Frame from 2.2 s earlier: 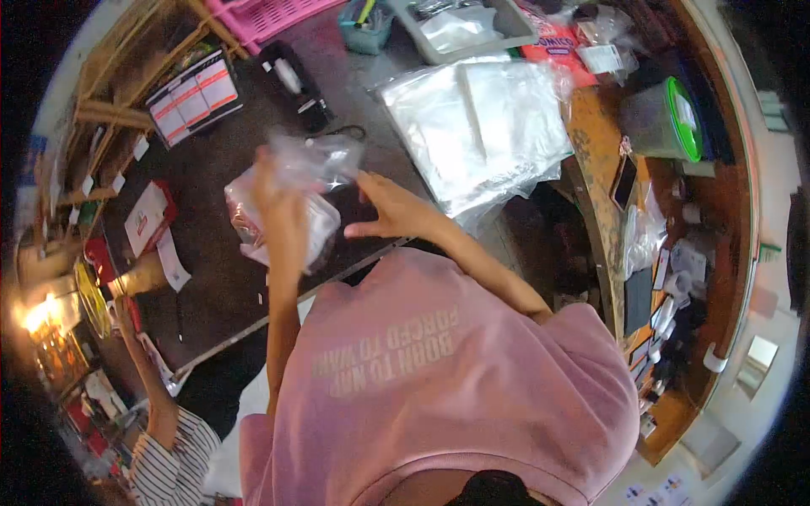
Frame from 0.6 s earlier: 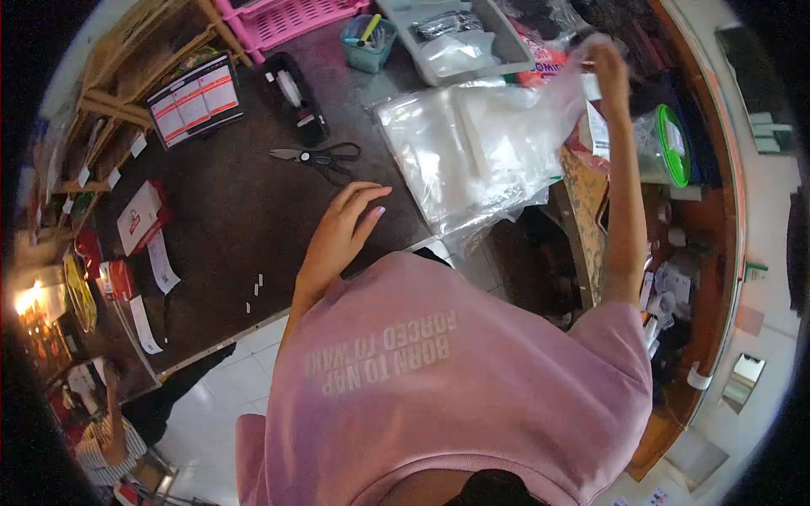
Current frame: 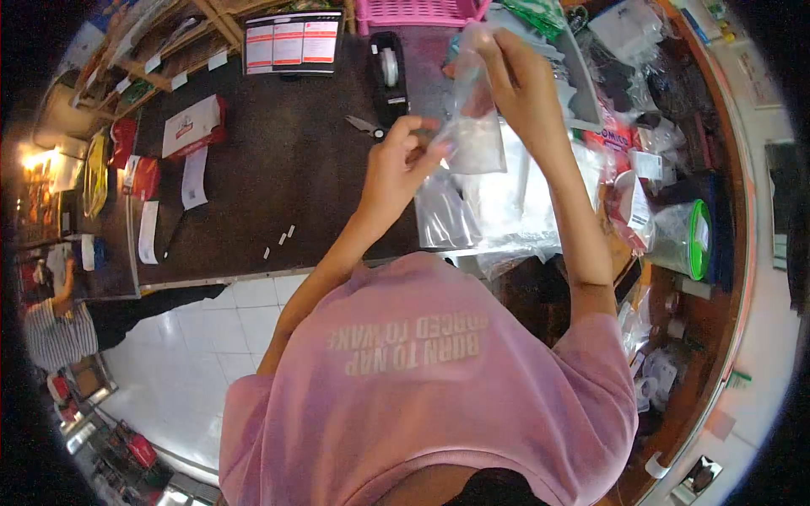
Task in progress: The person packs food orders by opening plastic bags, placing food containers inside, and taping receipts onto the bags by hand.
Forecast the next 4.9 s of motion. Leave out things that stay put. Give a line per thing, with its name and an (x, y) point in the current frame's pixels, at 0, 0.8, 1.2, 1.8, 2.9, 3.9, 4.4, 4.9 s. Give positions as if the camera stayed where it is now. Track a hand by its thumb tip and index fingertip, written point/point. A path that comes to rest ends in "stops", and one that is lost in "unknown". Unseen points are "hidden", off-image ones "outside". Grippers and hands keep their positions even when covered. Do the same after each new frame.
clear plastic carrier bag: (466, 145) (411, 195) (406, 211) (385, 185) (351, 172) (464, 135) (459, 148) (462, 153)
left hand: (447, 148)/(432, 132) (367, 196)/(365, 176) (361, 207)/(378, 206) (358, 205)/(360, 205) (293, 178)/(277, 176) (341, 139)/(317, 100) (408, 155)/(392, 92) (440, 126)/(429, 125)
right hand: (473, 45)/(464, 40) (413, 163)/(407, 163) (419, 172)/(419, 184) (396, 230)/(393, 205) (424, 191)/(425, 162) (679, 170)/(675, 194) (499, 167)/(508, 168) (521, 134)/(514, 126)

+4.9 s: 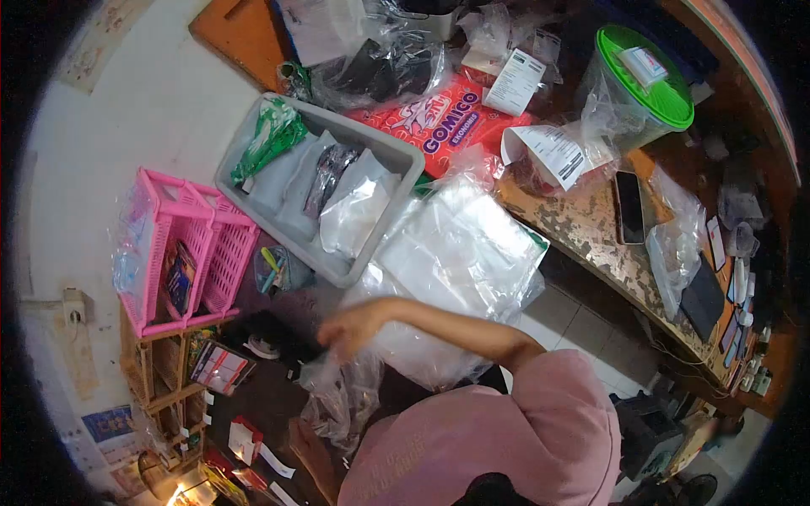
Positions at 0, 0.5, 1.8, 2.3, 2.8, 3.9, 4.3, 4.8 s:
clear plastic carrier bag: (339, 396) (338, 379) (324, 468) (301, 469) (278, 470) (305, 459) (301, 473) (299, 485)
thin clear plastic glove: hidden (357, 200) (372, 164) (352, 192) (332, 429) (325, 418) hidden hidden
left hand: (302, 422)/(302, 416) (316, 406)/(302, 401) (326, 480)/(317, 476) (305, 479)/(291, 474) (292, 481)/(281, 474) (288, 489)/(291, 485) (295, 485)/(299, 480) (292, 494)/(295, 487)
right hand: (341, 358)/(335, 347) (346, 244)/(345, 239) (361, 129)/(363, 112) (327, 150)/(320, 128) (315, 422)/(308, 419) (315, 426)/(308, 414) (311, 475)/(300, 466) (254, 452)/(230, 454)

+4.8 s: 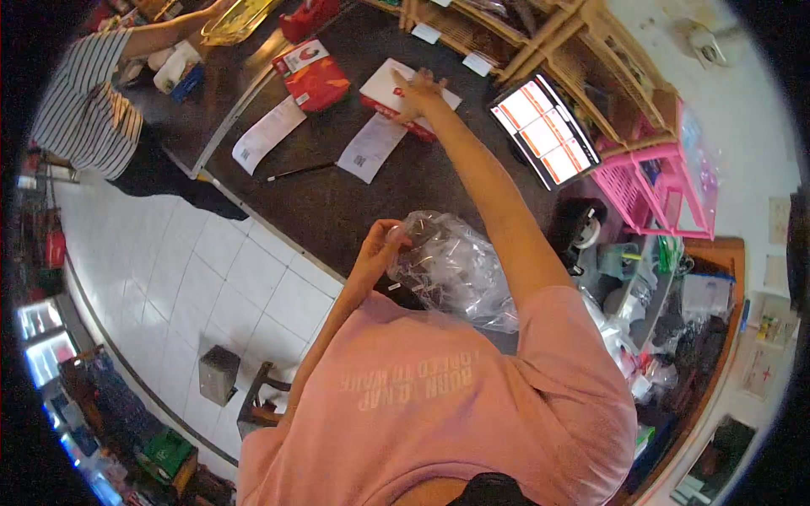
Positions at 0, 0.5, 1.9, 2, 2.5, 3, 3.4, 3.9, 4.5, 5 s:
clear plastic carrier bag: (449, 266) (482, 287) (547, 350) (529, 321) (531, 301) (491, 270) (499, 290) (517, 282) (520, 275) (513, 276)
red and white food box: (408, 99) (424, 234) (530, 338) (511, 312) (499, 296) (478, 282) (486, 275) (500, 278) (503, 274) (496, 272)
left hand: (400, 232)/(403, 228) (394, 210)/(400, 204) (560, 348)/(599, 316) (544, 346)/(594, 300) (512, 297)/(521, 277) (482, 307)/(482, 268) (506, 298)/(509, 271) (512, 282)/(517, 273) (515, 277)/(522, 270) (506, 279)/(513, 271)
right hand: (398, 117)/(393, 66) (435, 277)/(451, 206) (549, 335)/(558, 316) (543, 332)/(550, 320) (532, 357)/(551, 291) (476, 279)/(482, 256) (490, 319)/(515, 284) (590, 272)/(582, 262) (641, 259)/(643, 262) (522, 146)/(518, 135)

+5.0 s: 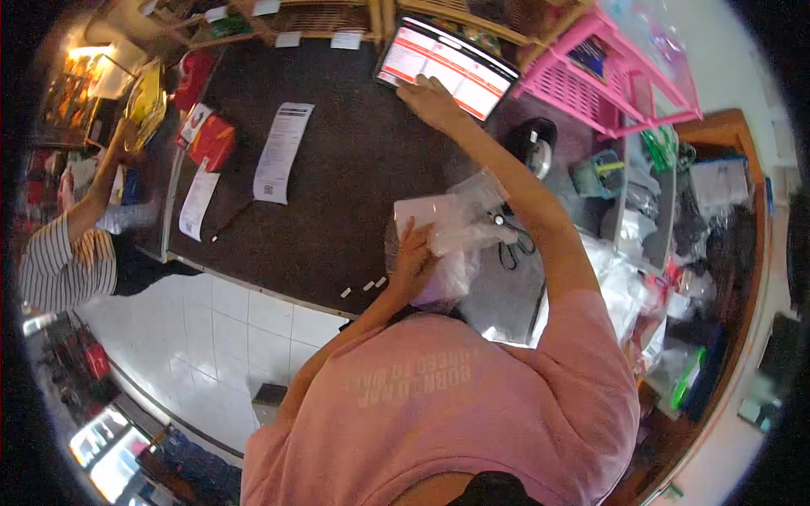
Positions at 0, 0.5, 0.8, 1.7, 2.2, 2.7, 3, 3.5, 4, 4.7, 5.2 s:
clear plastic carrier bag: (445, 247) (439, 247) (442, 253) (433, 271) (428, 254) (430, 254) (429, 253) (430, 253) (428, 250) (439, 259) (439, 259)
red and white food box: (433, 247) (424, 248) (425, 250) (424, 258) (424, 263) (427, 265) (429, 266) (429, 260) stops
long printed receipt: (281, 152) (281, 152) (281, 152) (281, 152) (281, 152) (281, 152) (281, 152) (281, 152) (281, 152) (281, 152) (322, 123)
thin cable tie: hidden (432, 155) (430, 163) (434, 241) (419, 249) (426, 251) (436, 250) (438, 250) (443, 250) hidden hidden
left hand: (440, 253)/(443, 242) (430, 263)/(431, 252) (431, 263)/(432, 253) (417, 255)/(426, 250) (402, 264)/(403, 245) (420, 266)/(418, 256) (432, 260)/(429, 255) (432, 259)/(428, 253) (443, 259)/(437, 253) (323, 153)/(315, 146) (333, 107)/(321, 98)
right hand: (413, 100)/(404, 91) (416, 134)/(419, 127) (438, 153)/(443, 146) (449, 255)/(443, 246) (434, 262)/(428, 250) (441, 258)/(435, 248) (445, 256)/(443, 248) (446, 254)/(444, 246) (450, 250)/(450, 246) (489, 290)/(490, 291) (566, 261)/(561, 260)

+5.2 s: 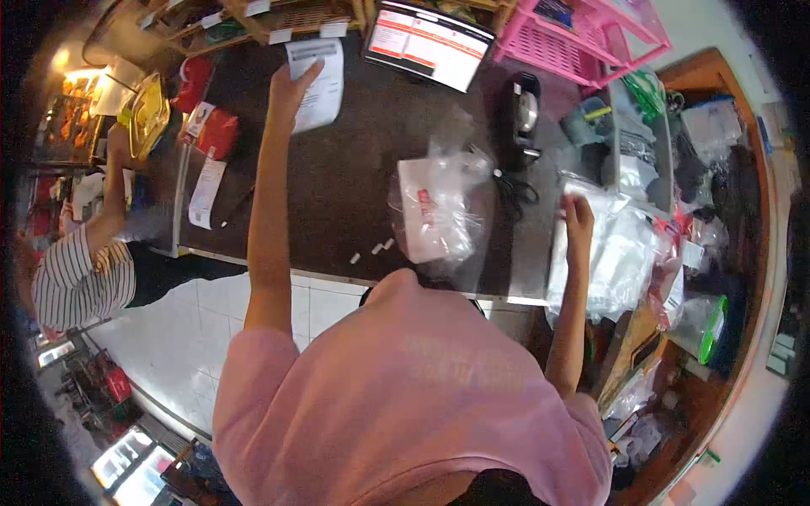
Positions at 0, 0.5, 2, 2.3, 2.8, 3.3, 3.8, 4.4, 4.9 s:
clear plastic carrier bag: (440, 209) (440, 209) (440, 209) (440, 209) (440, 209) (443, 212) (692, 373) (766, 343) (770, 327)
red and white food box: (430, 210) (430, 210) (430, 210) (430, 210) (430, 210) (440, 210) (704, 349) (761, 350) (770, 328)
long printed receipt: (318, 86) (516, 219) (411, 241) (423, 239) (423, 239) (426, 244) (608, 338) (774, 331) hidden
left hand: (326, 72)/(315, 70) (524, 197)/(524, 193) (348, 222)/(334, 210) (521, 180)/(522, 201) (529, 178)/(520, 176) (402, 200)/(366, 174) (659, 346)/(661, 338) (608, 281)/(604, 274) (607, 274)/(606, 254)
right hand: (567, 196)/(563, 198) (555, 177)/(547, 188) (518, 194)/(529, 193) (539, 130)/(535, 143) (524, 252)/(518, 264) (444, 268)/(461, 286) (639, 299)/(658, 274) (770, 358)/(769, 357) (659, 275)/(659, 268)

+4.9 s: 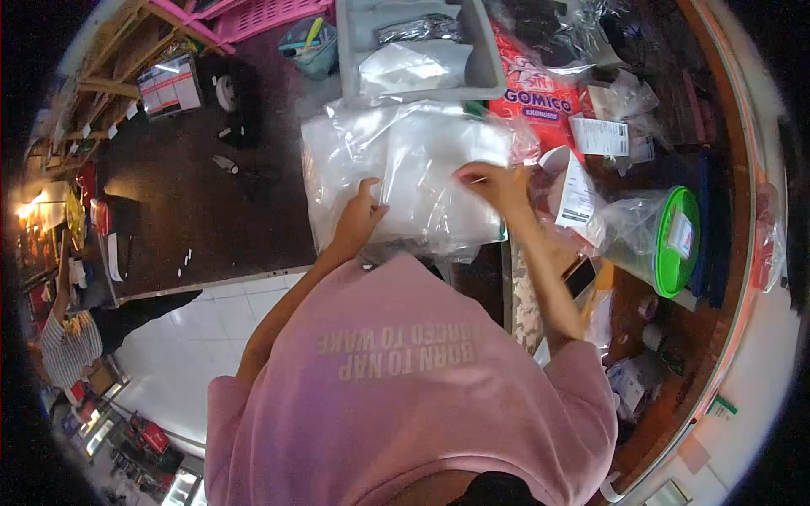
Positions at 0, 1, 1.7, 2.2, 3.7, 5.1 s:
clear plastic carrier bag: hidden (440, 179) (487, 170) (436, 118) (121, 255) (147, 251)
left hand: (385, 209)/(375, 185) (435, 225)/(438, 182) (478, 166)/(473, 140) (395, 60)/(403, 57) (111, 230)/(118, 216) (150, 247)/(150, 243)
right hand: (480, 183)/(479, 172) (450, 198)/(449, 191) (524, 144)/(507, 140) (483, 193)/(495, 177) (125, 241)/(130, 238) (157, 247)/(160, 247)

